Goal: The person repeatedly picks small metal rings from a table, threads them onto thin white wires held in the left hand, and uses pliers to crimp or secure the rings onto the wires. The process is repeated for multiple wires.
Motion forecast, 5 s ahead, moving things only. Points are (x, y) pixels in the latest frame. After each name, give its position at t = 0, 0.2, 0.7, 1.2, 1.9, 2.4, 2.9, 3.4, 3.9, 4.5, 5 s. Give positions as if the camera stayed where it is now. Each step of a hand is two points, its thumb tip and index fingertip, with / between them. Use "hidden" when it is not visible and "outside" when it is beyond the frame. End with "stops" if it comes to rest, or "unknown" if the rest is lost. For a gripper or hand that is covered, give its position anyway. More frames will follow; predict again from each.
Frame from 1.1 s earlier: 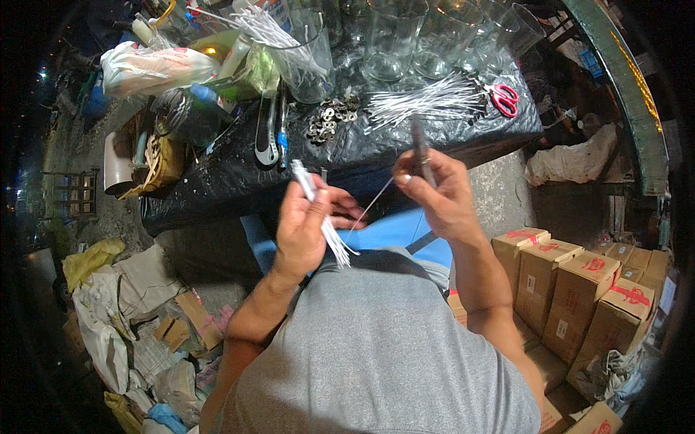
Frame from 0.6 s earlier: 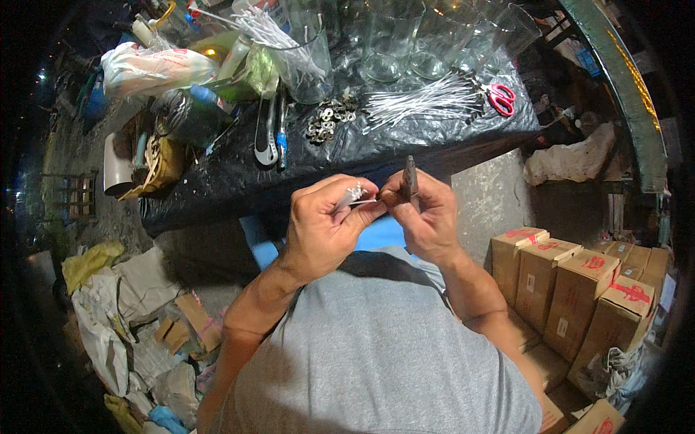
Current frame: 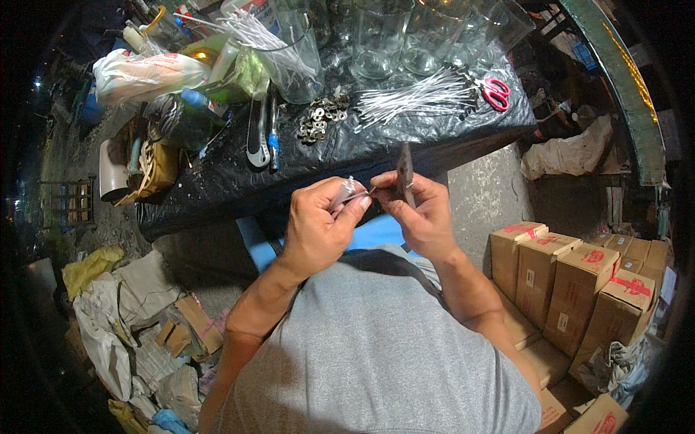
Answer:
bundle of white wires: (343, 194) (332, 196) (329, 199) (327, 200) (326, 195) (312, 198) (312, 200) (333, 201) (334, 208) (313, 185) (319, 216)
metal pliers: (405, 177) (415, 175) (410, 177) (407, 177) (405, 191) (390, 198) (379, 211) (384, 210) (436, 180) (501, 74) hidden
single white wire: (366, 195) (366, 197) (367, 199) (364, 200) (326, 253) (325, 245) (328, 249) (328, 258) (367, 179) hidden hidden
small metal ring: (376, 189) (377, 189) (372, 194) (368, 195) (361, 196) (350, 192) (346, 198) (358, 200) (389, 159) hidden hidden
left hand: (365, 200)/(361, 197) (362, 204)/(359, 201) (362, 203)/(360, 204) (362, 204)/(362, 204) (355, 199)/(356, 206) (346, 195)/(347, 184) (345, 203)/(349, 189) (360, 205)/(361, 196) (352, 204)/(349, 199) (334, 190)/(326, 166) (328, 207)/(332, 196)
right hand: (381, 195)/(376, 186) (382, 194)/(378, 182) (376, 195)/(371, 187) (376, 193)/(367, 187) (369, 201)/(366, 189) (382, 210)/(393, 193) (378, 230)/(396, 223) (378, 227)/(400, 220) (435, 190)/(432, 173) (481, 91)/(483, 81) (355, 131)/(357, 124)

